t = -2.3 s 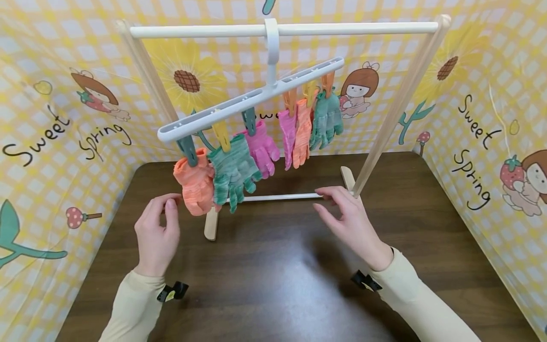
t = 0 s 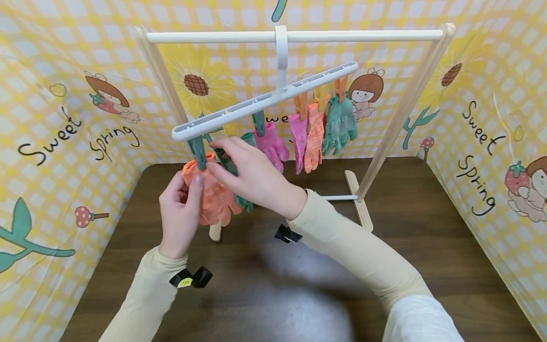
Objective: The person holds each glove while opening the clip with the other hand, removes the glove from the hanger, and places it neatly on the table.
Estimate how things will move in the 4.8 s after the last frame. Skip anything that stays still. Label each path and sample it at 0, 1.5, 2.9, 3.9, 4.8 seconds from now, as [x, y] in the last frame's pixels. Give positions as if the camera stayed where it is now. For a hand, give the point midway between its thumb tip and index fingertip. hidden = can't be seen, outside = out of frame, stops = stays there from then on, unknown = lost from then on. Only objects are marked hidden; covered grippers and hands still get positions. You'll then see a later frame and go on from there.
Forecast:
orange knit glove: [214, 193] [219, 199] [216, 209] [211, 213] [190, 207]
left hand: [196, 174] [199, 178] [198, 196] [191, 203] [173, 201]
right hand: [202, 157] [190, 141] [190, 143] [230, 165] [278, 190]

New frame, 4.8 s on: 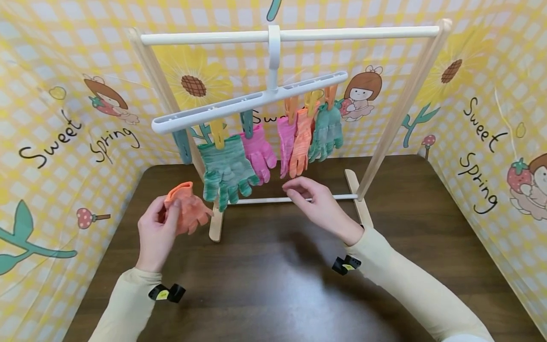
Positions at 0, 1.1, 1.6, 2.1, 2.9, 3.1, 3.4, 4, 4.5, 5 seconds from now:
orange knit glove: [188, 208] [158, 192] [174, 190] [174, 208] [173, 207] [168, 211] stops
left hand: [172, 202] [145, 183] [164, 194] [187, 213] [193, 214] [191, 214] [191, 215] [191, 209] [200, 205] [204, 199]
right hand: [276, 190] [305, 203] [307, 204] [307, 208] [305, 211] [304, 212] [304, 213] [301, 212] [299, 206] [295, 192]

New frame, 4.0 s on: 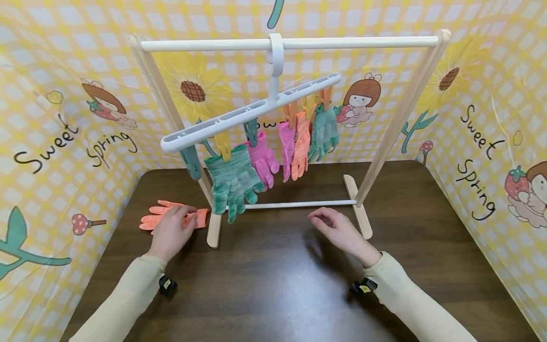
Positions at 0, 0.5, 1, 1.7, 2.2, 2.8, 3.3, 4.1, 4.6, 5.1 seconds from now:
green knit glove: [233, 181] [233, 181] [233, 181] [233, 181] [236, 180] [234, 182] [237, 186] [236, 192] [239, 195] [240, 196]
left hand: [189, 214] [199, 210] [203, 204] [200, 193] [212, 184] [219, 178] stops
right hand: [301, 217] [299, 212] [295, 198] [277, 181] [260, 174] [237, 154] [228, 144] [220, 140] [218, 142] [214, 140]

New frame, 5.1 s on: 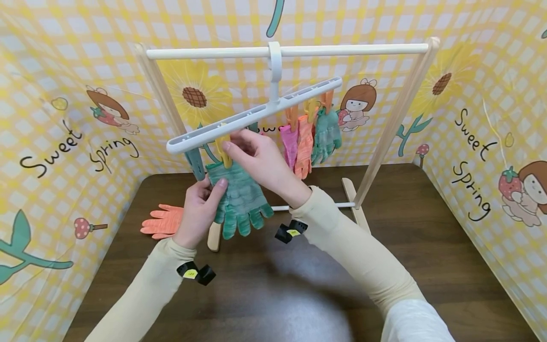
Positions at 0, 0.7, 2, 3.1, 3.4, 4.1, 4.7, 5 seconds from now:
green knit glove: [241, 197] [240, 196] [239, 206] [229, 214] [225, 214] [241, 203] [259, 222] [255, 228]
left hand: [219, 181] [222, 182] [224, 192] [218, 200] [215, 205] [228, 206] [250, 226] [256, 235]
right hand: [215, 143] [216, 142] [217, 145] [269, 159] [285, 167] [308, 187] [314, 199] [315, 204]

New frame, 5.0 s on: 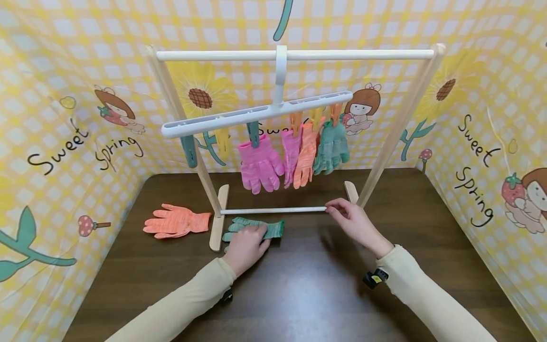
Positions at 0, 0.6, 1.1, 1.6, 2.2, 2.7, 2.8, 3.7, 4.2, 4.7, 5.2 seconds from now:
left hand: [259, 236] [255, 237] [256, 236] [247, 242] [248, 238] [242, 212] [240, 208] [233, 173] [238, 167] [245, 163] [244, 161]
right hand: [317, 207] [314, 211] [316, 213] [316, 214] [314, 212] [310, 203] [308, 199] [292, 170] [274, 151] [258, 137] [247, 129]

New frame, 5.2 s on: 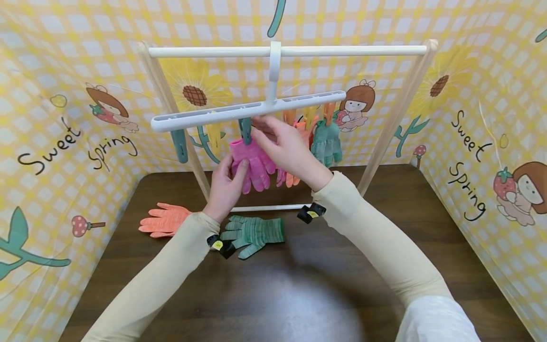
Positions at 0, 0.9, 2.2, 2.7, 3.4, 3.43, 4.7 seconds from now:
pink knit glove: [253, 164] [256, 170] [255, 183] [254, 187] [254, 193] [254, 194] [272, 204]
left hand: [240, 159] [242, 165] [242, 181] [242, 185] [240, 194] [240, 194] [262, 207]
right hand: [243, 127] [235, 123] [236, 126] [238, 128] [248, 137] [249, 138] [314, 178]

